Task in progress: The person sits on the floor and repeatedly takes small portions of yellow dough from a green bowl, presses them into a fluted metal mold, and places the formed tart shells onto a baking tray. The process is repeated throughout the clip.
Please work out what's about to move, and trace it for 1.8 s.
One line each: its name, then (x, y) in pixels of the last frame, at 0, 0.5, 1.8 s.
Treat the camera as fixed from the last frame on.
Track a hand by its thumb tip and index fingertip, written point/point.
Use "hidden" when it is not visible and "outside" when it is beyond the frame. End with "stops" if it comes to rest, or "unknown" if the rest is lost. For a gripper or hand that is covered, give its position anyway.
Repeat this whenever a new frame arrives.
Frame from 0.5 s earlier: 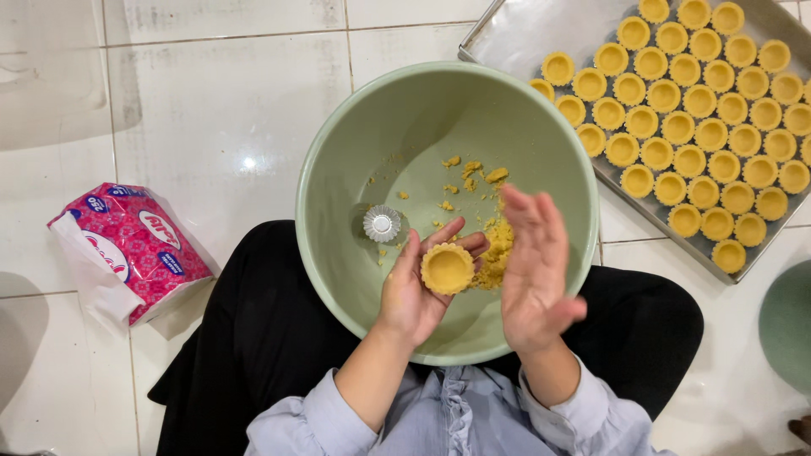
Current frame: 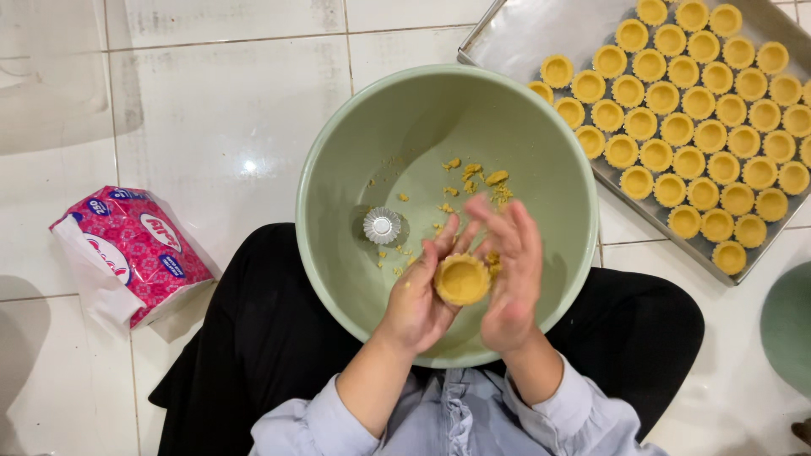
left hand: (433, 249)/(459, 227) (444, 264)/(467, 233) (426, 256)/(457, 235)
right hand: (531, 317)/(518, 207) (467, 321)/(459, 216) (497, 303)/(433, 223)

